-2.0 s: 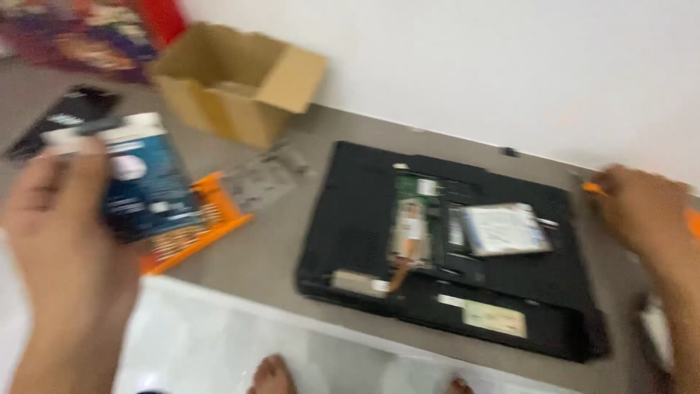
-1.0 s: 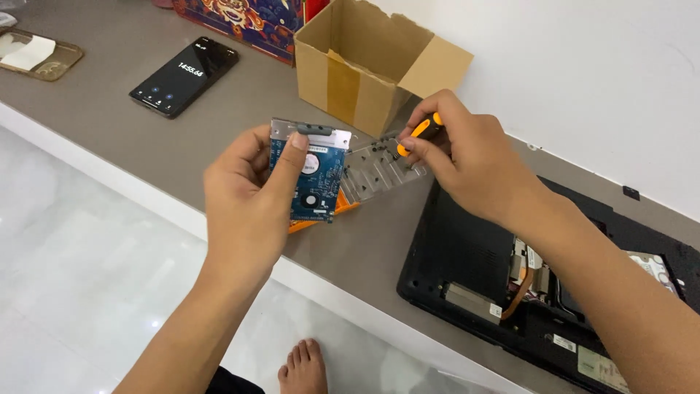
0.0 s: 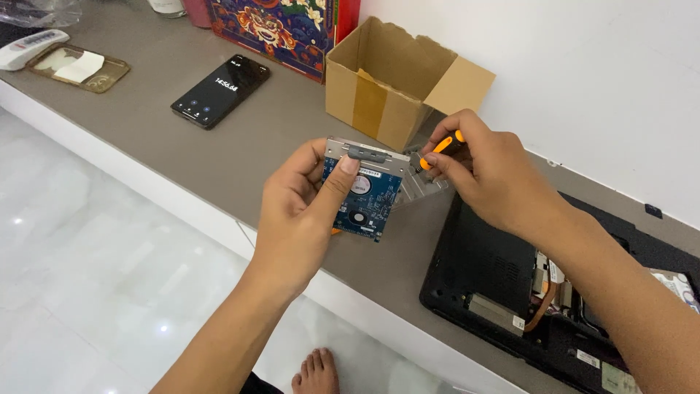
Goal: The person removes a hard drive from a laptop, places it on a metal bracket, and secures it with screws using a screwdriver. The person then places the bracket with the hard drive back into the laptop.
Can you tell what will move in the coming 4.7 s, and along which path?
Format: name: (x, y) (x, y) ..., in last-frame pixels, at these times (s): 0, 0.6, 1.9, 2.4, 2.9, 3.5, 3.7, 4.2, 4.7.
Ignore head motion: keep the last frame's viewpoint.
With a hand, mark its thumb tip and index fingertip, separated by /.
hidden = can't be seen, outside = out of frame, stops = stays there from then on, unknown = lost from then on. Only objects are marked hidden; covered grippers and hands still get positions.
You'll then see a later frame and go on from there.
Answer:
blue circuit-board hard drive with metal bracket: (363, 193) (361, 197) (340, 184) (348, 184) (345, 184) (341, 183) (350, 188) (512, 300) (652, 354)
orange and black screwdriver: (442, 148) (445, 145) (448, 145) (460, 148) (434, 162) (433, 160) (466, 160) outside outside
left hand: (352, 160)/(363, 160) (352, 160)/(354, 162) (326, 139)/(333, 144) (333, 140)/(339, 146) (333, 140)/(339, 145) (328, 140)/(334, 146) (343, 148)/(349, 151) (540, 262)/(550, 237) (697, 342)/outside
right hand: (432, 157)/(435, 149) (434, 155)/(440, 145) (434, 151)/(441, 145) (451, 147)/(457, 141) (425, 166)/(429, 159) (425, 165)/(429, 160) (455, 162)/(462, 154) outside outside

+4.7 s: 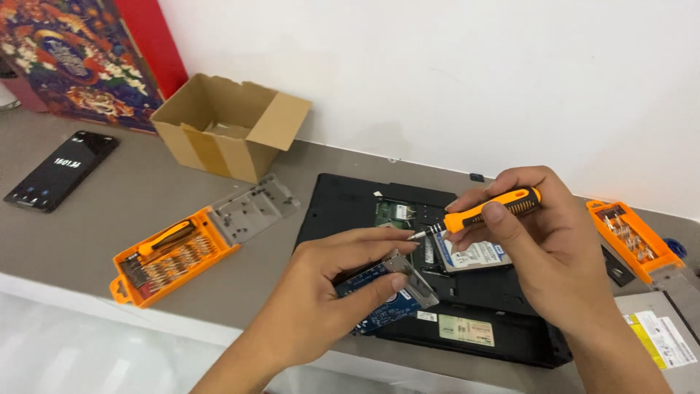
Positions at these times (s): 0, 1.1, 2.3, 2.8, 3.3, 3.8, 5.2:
blue circuit-board hard drive with metal bracket: (383, 295) (390, 285) (373, 249) (374, 248) (368, 245) (191, 206) (180, 208)
orange and black screwdriver: (486, 211) (489, 234) (503, 222) (499, 221) (500, 220) (322, 205) (294, 206)
left hand: (402, 276)/(416, 246) (413, 281)/(424, 260) (372, 214)/(379, 193) (376, 213)/(383, 193) (365, 209)/(373, 188) (169, 174)/(172, 162) (164, 177)/(170, 167)
right hand: (489, 206)/(487, 197) (478, 246)/(486, 218) (504, 228)/(514, 211) (498, 227)/(509, 210) (501, 225)/(511, 210) (316, 219)/(319, 200) (291, 220)/(289, 204)

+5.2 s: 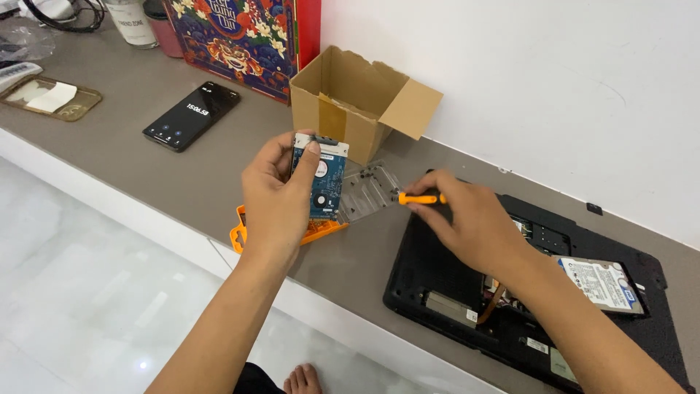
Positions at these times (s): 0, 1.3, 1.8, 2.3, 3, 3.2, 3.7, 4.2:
blue circuit-board hard drive with metal bracket: (322, 178) (317, 177) (388, 211) (504, 270) (518, 275) (520, 278) (520, 276) (530, 294)
orange and black screwdriver: (420, 199) (387, 199) (513, 202) (685, 252) outside outside (698, 265) outside
left hand: (319, 145)/(319, 136) (315, 145)/(315, 134) (385, 171)/(388, 166) (512, 216)/(524, 213) (529, 222)/(541, 217) (528, 222)/(540, 218) (531, 220)/(541, 219) (546, 244)/(580, 257)
right hand: (414, 213)/(414, 196) (384, 211)/(381, 195) (512, 205)/(506, 190) (691, 256)/(697, 244) outside outside outside outside

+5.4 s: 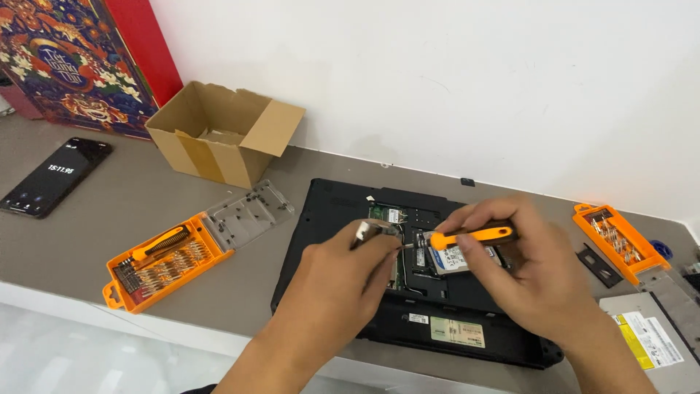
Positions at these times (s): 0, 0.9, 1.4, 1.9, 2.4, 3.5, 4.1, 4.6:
blue circuit-board hard drive with metal bracket: (374, 239) (363, 264) (363, 263) (362, 265) (365, 268) (370, 272) (366, 259) (363, 256)
orange and black screwdriver: (468, 236) (482, 233) (494, 231) (493, 232) (493, 232) (496, 233) (483, 237) (476, 238)
left hand: (389, 256)/(401, 248) (397, 252)/(407, 220) (378, 223)/(376, 207) (376, 224)/(372, 213) (381, 223)/(375, 217) (378, 226)/(369, 224) (373, 232)/(372, 225) (374, 233)/(376, 223)
right hand: (463, 239)/(470, 227) (474, 237)/(463, 224) (488, 228)/(476, 221) (486, 231)/(475, 223) (486, 229)/(475, 221) (488, 229)/(478, 222) (470, 238)/(465, 228) (460, 242)/(456, 228)

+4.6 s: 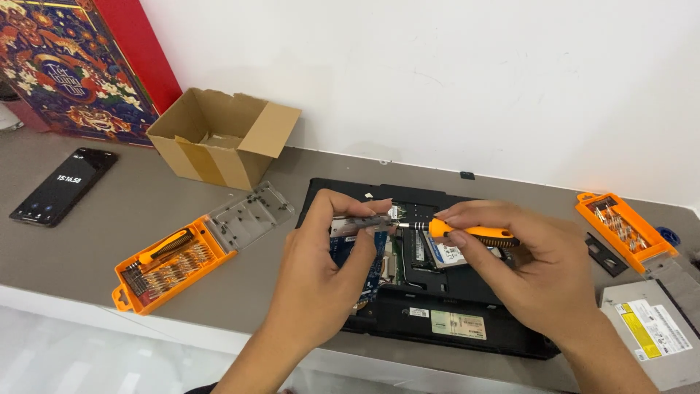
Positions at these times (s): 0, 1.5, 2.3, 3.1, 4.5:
orange and black screwdriver: (468, 232) (441, 240) (434, 244) (434, 249) (448, 259)
left hand: (367, 230)/(368, 221) (366, 226)/(365, 218) (362, 233)/(359, 223) (366, 241)/(363, 227) (379, 247)/(372, 242)
right hand: (453, 236)/(449, 222) (432, 245)/(440, 227) (424, 245)/(437, 241) (420, 248)/(424, 227) (420, 256)/(430, 241)

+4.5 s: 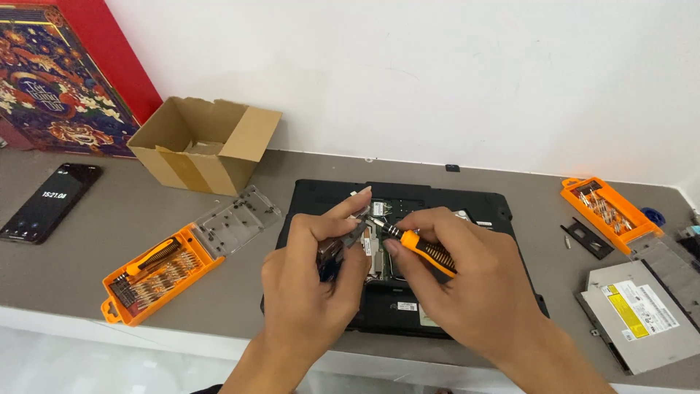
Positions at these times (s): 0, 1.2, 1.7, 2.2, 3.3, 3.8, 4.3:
orange and black screwdriver: (423, 248) (406, 245) (405, 252) (418, 254) (432, 252) (429, 252) (436, 251)
left hand: (354, 240)/(345, 235) (346, 245)/(340, 235) (355, 251)/(353, 249) (355, 249)/(348, 251) (347, 246)/(341, 247) (349, 250)/(345, 249) (350, 250)/(348, 248)
right hand: (396, 247)/(404, 232) (401, 242)/(398, 230) (399, 229)/(389, 267) (396, 248)/(398, 231) (409, 239)/(402, 243) (399, 246)/(403, 242) (413, 238)/(403, 226)

